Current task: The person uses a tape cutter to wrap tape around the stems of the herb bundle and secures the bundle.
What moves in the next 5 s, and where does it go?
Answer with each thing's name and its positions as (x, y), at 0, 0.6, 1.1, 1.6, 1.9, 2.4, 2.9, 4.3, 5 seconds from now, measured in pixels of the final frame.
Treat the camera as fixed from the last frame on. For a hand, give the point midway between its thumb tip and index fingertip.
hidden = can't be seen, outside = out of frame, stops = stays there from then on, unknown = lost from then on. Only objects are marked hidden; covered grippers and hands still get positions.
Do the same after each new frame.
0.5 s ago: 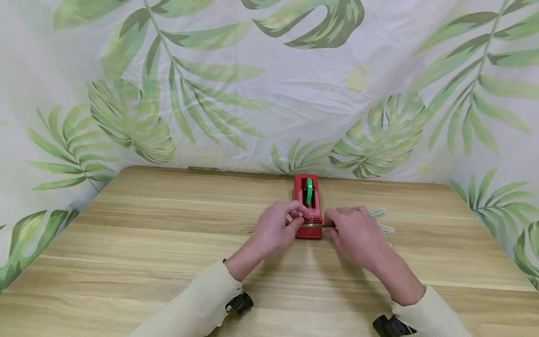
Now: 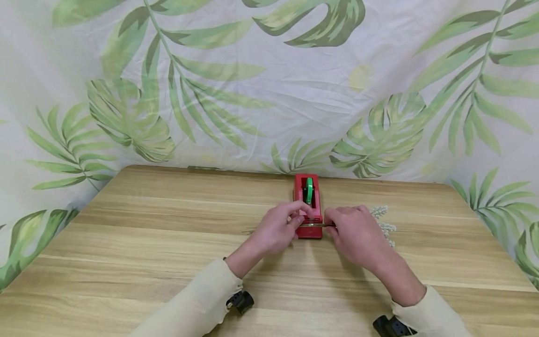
right hand: (317, 229) (317, 229) (317, 230) (318, 231) (317, 232) (317, 232) (317, 233) (317, 240) (317, 231)

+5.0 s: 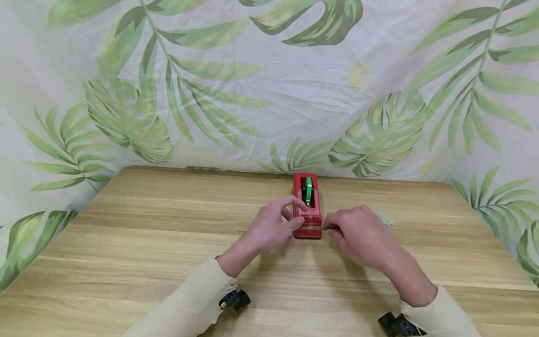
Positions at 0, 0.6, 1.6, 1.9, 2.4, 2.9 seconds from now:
dried herb bundle: (324, 228) (328, 219) (328, 224) (327, 224) (333, 227) (351, 236)
left hand: (295, 215) (293, 221) (299, 225) (300, 225) (296, 227) (288, 231)
right hand: (315, 231) (317, 217) (307, 225) (306, 225) (310, 228) (343, 236)

